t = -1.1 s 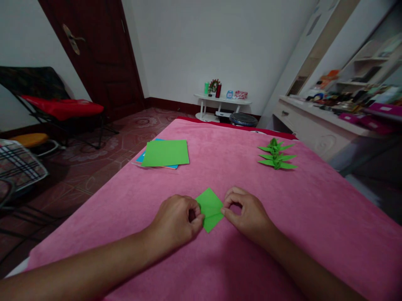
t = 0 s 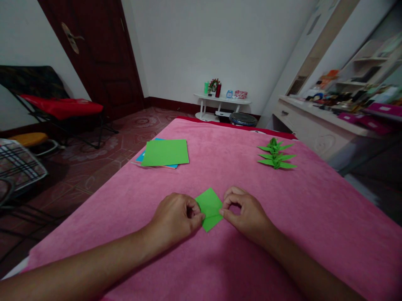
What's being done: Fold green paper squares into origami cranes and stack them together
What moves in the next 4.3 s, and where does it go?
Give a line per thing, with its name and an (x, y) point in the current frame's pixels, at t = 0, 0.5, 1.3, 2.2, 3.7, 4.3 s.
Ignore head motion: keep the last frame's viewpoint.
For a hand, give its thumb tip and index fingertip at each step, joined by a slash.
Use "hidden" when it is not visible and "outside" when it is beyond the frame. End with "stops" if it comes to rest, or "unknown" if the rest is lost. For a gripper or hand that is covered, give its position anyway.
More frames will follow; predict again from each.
folded green origami paper: (210, 209) (210, 210) (211, 215) (219, 172) (219, 197) (229, 187)
left hand: (201, 215)/(196, 222) (200, 213)/(196, 221) (201, 215)/(200, 208) (223, 179)/(218, 171) (223, 186)/(213, 194) (220, 191)/(217, 179)
right hand: (223, 209)/(226, 213) (225, 209)/(226, 213) (226, 213)/(228, 213) (220, 184)/(220, 194) (224, 186)/(224, 187) (234, 180)/(242, 186)

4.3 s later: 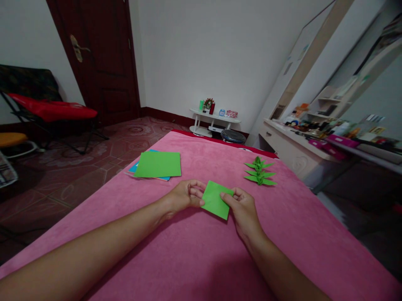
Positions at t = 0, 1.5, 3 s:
folded green origami paper: (217, 200) (211, 216) (213, 217)
left hand: (209, 203)/(206, 192) (202, 219)/(204, 221) (201, 215)/(205, 220)
right hand: (221, 194)/(228, 199) (219, 232)/(213, 229) (220, 222)/(223, 228)

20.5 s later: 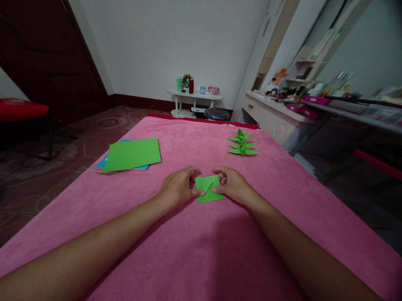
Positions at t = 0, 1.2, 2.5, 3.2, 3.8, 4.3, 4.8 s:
folded green origami paper: (209, 188) (213, 183) (205, 175) (213, 178) (211, 171) (209, 175) (206, 178)
left hand: (204, 193)/(200, 174) (213, 190)/(214, 189) (207, 179)/(203, 183) (211, 193)/(215, 185) (212, 186)/(211, 185) stops
right hand: (213, 190)/(212, 173) (210, 184)/(209, 179) (220, 172)/(216, 181) (220, 172)/(218, 187) (213, 178)/(214, 174) (211, 181)/(214, 179) (210, 184)/(213, 165)

